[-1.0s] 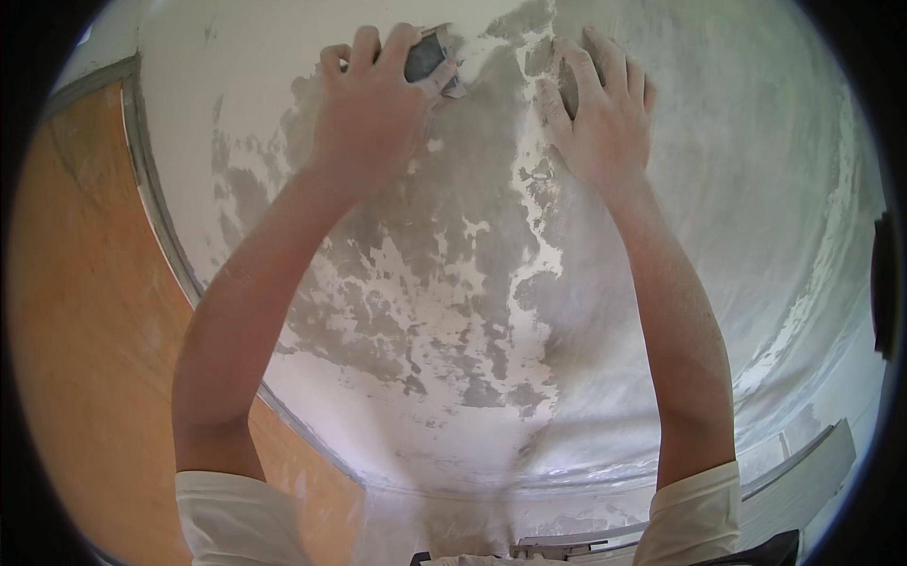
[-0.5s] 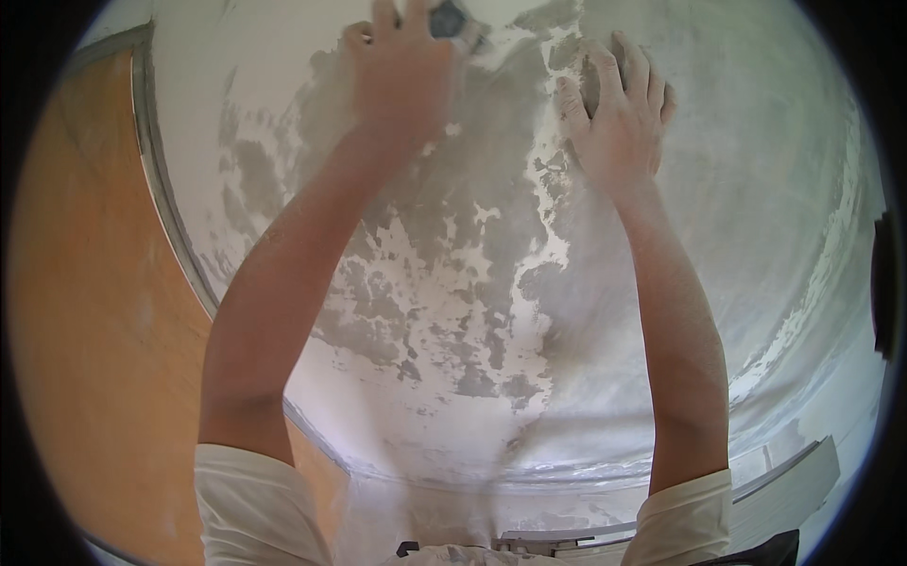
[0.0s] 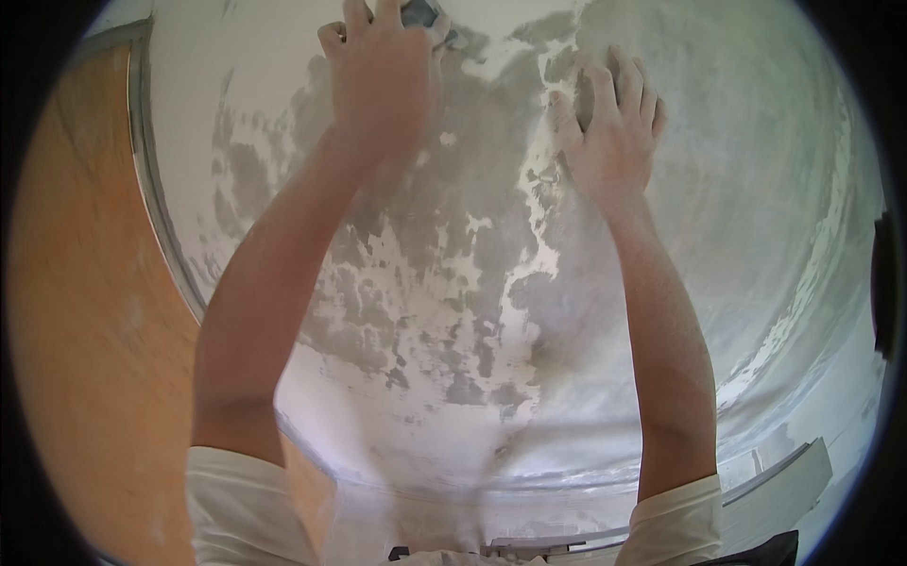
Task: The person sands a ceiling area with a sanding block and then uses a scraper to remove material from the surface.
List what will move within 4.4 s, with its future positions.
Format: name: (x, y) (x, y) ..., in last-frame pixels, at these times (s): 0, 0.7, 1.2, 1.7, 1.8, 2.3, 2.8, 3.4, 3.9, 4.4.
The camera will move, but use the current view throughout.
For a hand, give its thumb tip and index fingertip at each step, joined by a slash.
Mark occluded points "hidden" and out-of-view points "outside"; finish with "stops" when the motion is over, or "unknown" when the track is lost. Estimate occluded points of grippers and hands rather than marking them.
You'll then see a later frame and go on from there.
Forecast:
dark handheld sanding block: (415, 18) (443, 35) (420, 11) (481, 71) (442, 23) (466, 65) outside (474, 69) outside (480, 31)
left hand: (437, 60)/(455, 35) (435, 75)/(452, 45) (436, 58)/(461, 31) (459, 89)/(486, 66) (450, 70)/(475, 45) (459, 80)/(481, 64) (428, 49)/(466, 27) (473, 97)/(501, 81) (456, 38)/(483, 14) (478, 60)/(503, 38)
right hand: (560, 94)/(582, 56) (562, 95)/(582, 58) (561, 96)/(585, 56) (557, 25)/outside (551, 27)/outside (555, 30)/outside (556, 35)/outside (563, 45)/(604, 2) stops

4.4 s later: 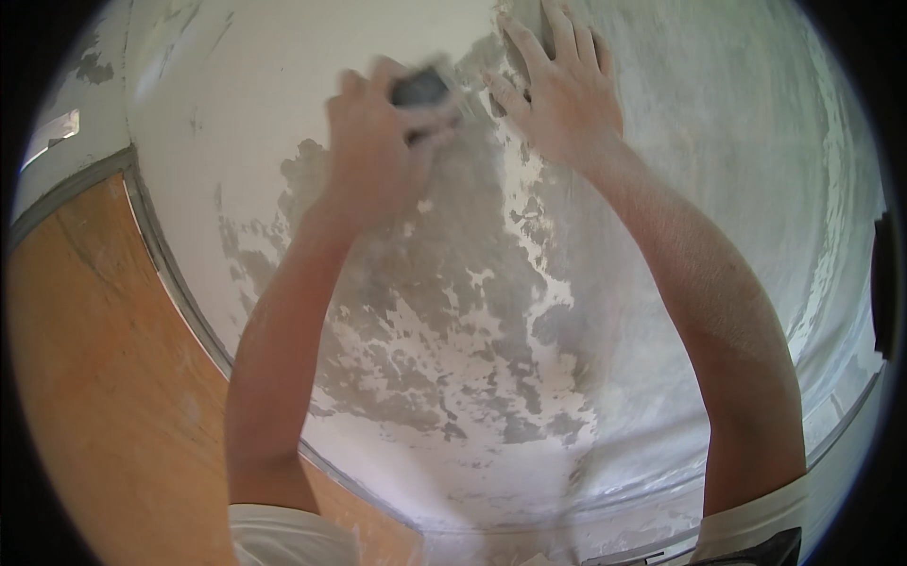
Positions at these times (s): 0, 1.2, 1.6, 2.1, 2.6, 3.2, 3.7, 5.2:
dark handheld sanding block: (417, 92) (419, 105) (330, 88) (342, 78) (350, 84) (422, 94) (486, 79) (466, 130)
left hand: (426, 121)/(440, 90) (443, 140)/(451, 111) (381, 116)/(377, 95) (359, 93)/(320, 51) (384, 50)/(320, 45) (413, 67)/(378, 100) (397, 109)/(384, 75) (376, 153)/(362, 121)
right hand: (497, 74)/(515, 15) (532, 138)/(507, 44) (532, 138)/(506, 40) (560, 157)/(524, 73) (401, 134)/(407, 70) (399, 140)/(429, 47) (482, 113)/(474, 67) (449, 144)/(453, 104)

